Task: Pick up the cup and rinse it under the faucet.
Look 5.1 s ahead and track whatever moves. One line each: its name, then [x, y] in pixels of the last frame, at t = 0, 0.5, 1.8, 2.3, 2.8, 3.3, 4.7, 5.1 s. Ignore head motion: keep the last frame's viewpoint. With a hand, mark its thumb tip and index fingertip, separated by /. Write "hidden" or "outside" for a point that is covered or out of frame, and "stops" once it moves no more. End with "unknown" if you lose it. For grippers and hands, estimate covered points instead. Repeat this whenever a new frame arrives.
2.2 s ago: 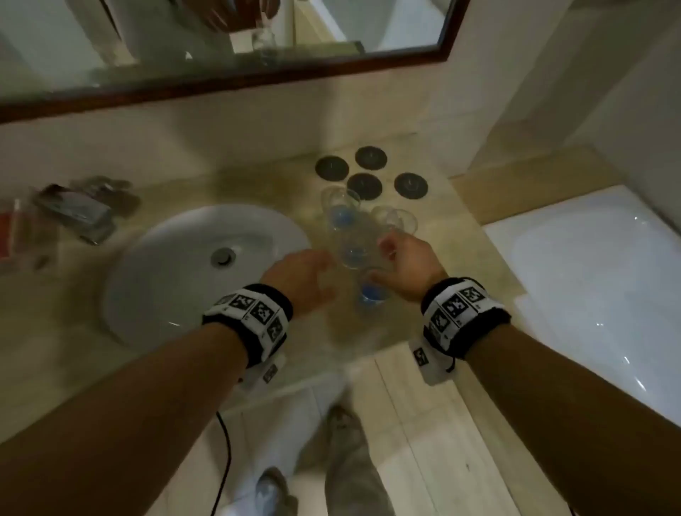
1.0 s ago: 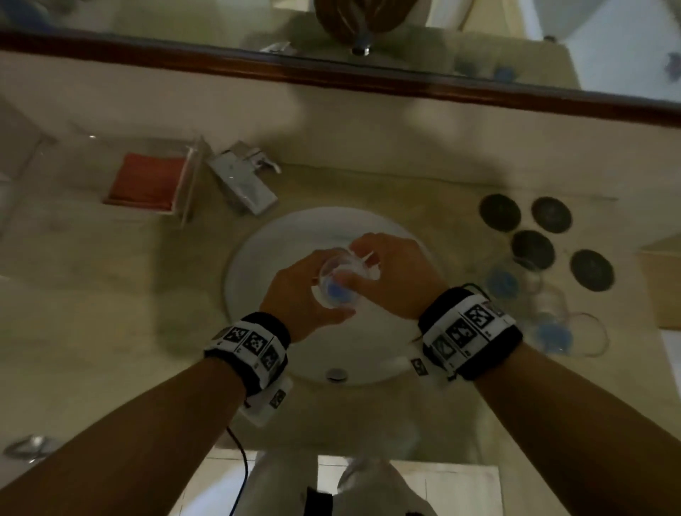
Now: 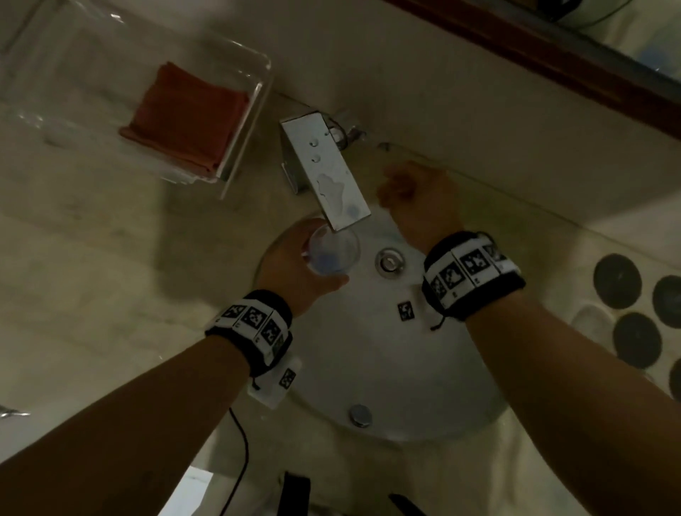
clear glass cup: [332, 251] [335, 254] [339, 262] [339, 251] [338, 249] [340, 267] [354, 305] [352, 291]
left hand: [349, 276]/[323, 228] [350, 280]/[332, 234] [339, 245]/[340, 253] [346, 268]/[336, 240] [342, 279]/[328, 222] [345, 258]/[340, 266] [360, 342]/[357, 287] [352, 334]/[352, 276]
right hand: [385, 190]/[382, 179] [334, 283]/[345, 234] [335, 247]/[342, 261] [339, 271]/[351, 248] [347, 281]/[354, 240] [340, 256]/[346, 264] [376, 165]/[391, 143] [370, 189]/[382, 167]

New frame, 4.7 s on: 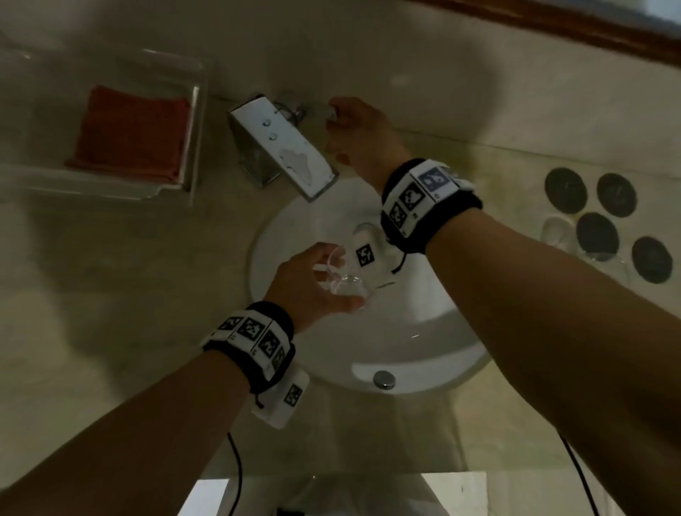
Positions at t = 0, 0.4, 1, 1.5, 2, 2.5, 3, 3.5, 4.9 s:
clear glass cup: [347, 273] [343, 258] [497, 352] [535, 387] stops
clear glass cup: hidden hidden [578, 336] [578, 336] [578, 336] [576, 332] [521, 278] [343, 247] [318, 228]
left hand: [364, 302]/[345, 256] [354, 296]/[337, 247] [515, 400]/[513, 333] [573, 441]/[566, 374] [598, 367]/[588, 321] [599, 373]/[604, 317] [539, 334]/[534, 259] [360, 277]/[333, 225] [343, 248]/[310, 205]
right hand: [329, 134]/[337, 113] [331, 155]/[335, 135] [532, 405]/[546, 360] [564, 436]/[588, 403] [633, 382]/[630, 362] [611, 361]/[615, 341] [573, 315]/[570, 272] [374, 163]/[372, 165] [328, 256]/[323, 204]

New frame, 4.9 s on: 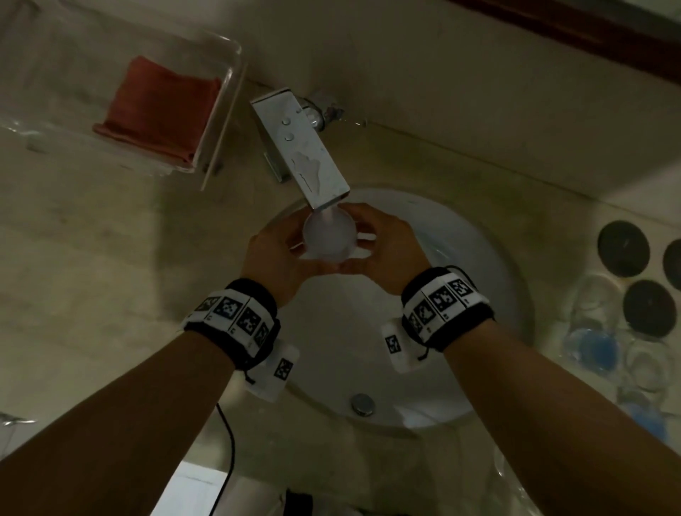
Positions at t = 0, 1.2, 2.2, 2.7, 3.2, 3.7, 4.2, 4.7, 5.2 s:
clear glass cup: [330, 235] [333, 250] [329, 236] [331, 236] [337, 274] [327, 253] [324, 268] [339, 294] [486, 336]
left hand: [346, 264]/[323, 211] [325, 225]/[324, 236] [337, 263]/[323, 220] [339, 266]/[319, 212] [338, 240]/[330, 270] [343, 231]/[319, 228] [336, 238]/[325, 259] [358, 259]/[331, 288] [496, 397]/[501, 329]
right hand: [329, 268]/[338, 213] [327, 222]/[338, 229] [343, 259]/[341, 218] [341, 263]/[341, 219] [342, 237]/[348, 269] [350, 166]/[369, 131] [348, 149]/[348, 121] [358, 264]/[360, 294] [504, 370]/[532, 346]

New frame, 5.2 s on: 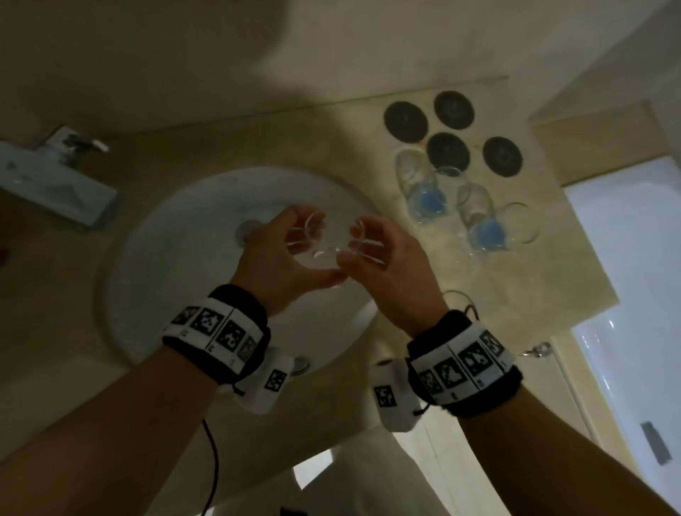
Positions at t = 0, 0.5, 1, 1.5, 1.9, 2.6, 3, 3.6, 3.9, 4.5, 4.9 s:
clear glass cup: [333, 239] [427, 247] stops
clear glass cup: [436, 196] [436, 196] [436, 196] [436, 193] [423, 181] [200, 228] [170, 252] [152, 235] [172, 242] [191, 268] [190, 267]
left hand: [349, 275]/[326, 225] [440, 282]/[433, 221] [453, 278]/[440, 222] [433, 219]/[430, 168] [435, 211]/[415, 161] [223, 251]/[170, 211] [183, 270]/[147, 241] [170, 247]/[114, 213] [182, 255]/[136, 226] [165, 245]/[175, 279] [157, 241]/[173, 265]
right hand: [337, 250]/[355, 222] [463, 249]/[458, 238] [465, 243]/[461, 234] [471, 170]/[458, 200] [459, 146]/[464, 182] [206, 75]/[221, 176] [93, 155]/[126, 163] [138, 158]/[141, 160] [183, 267]/[163, 217] [177, 255]/[197, 253] [165, 246]/[199, 255]

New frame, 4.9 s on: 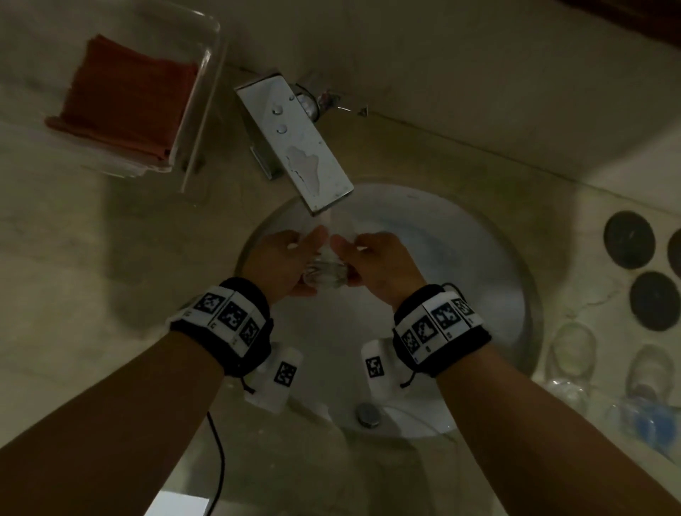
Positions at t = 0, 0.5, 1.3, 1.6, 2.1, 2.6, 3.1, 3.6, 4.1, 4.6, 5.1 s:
clear glass cup: [327, 259] [329, 250] [330, 234] [329, 235] [332, 263] [321, 254] [324, 278] [413, 292] [653, 355] [641, 351] [640, 356]
left hand: [324, 227]/[320, 253] [326, 224]/[325, 234] [349, 261]/[322, 209] [342, 274]/[322, 212] [337, 235]/[338, 251] [340, 219]/[308, 223] [339, 234]/[319, 263] [423, 295]/[410, 250] [624, 393]/[655, 317] [600, 374]/[620, 311] [611, 368]/[674, 312]
right hand: [328, 236]/[340, 252] [331, 231]/[335, 237] [338, 266]/[344, 219] [336, 268]/[344, 220] [335, 232]/[336, 259] [347, 161]/[369, 106] [349, 184]/[362, 164] [430, 290]/[445, 262] [662, 391]/outside [667, 380]/[654, 355] outside

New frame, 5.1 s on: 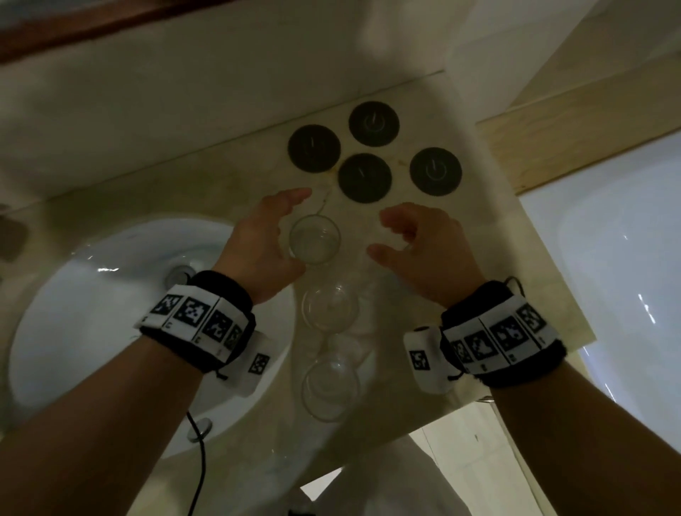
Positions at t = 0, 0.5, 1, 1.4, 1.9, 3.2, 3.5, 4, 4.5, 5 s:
clear glass cup: [429, 261] [412, 263] [304, 224] [82, 289] [92, 319] [94, 312] [136, 340] [110, 320] [100, 317] [101, 312]
left hand: [302, 264]/[305, 192] [368, 267]/[384, 216] [287, 300]/[263, 193] [18, 361]/outside [50, 352]/[11, 324] [39, 340]/[18, 315] [40, 327]/[84, 359] [24, 312]/[65, 321] [21, 314]/[54, 313] [47, 341]/[43, 313]
right hand: [366, 245]/[380, 217] [391, 292]/[416, 235] [224, 283]/[268, 177] outside outside [48, 350]/[49, 299] [39, 338]/[100, 342] [3, 322]/[73, 325] outside/[61, 315] [81, 338]/[58, 304]

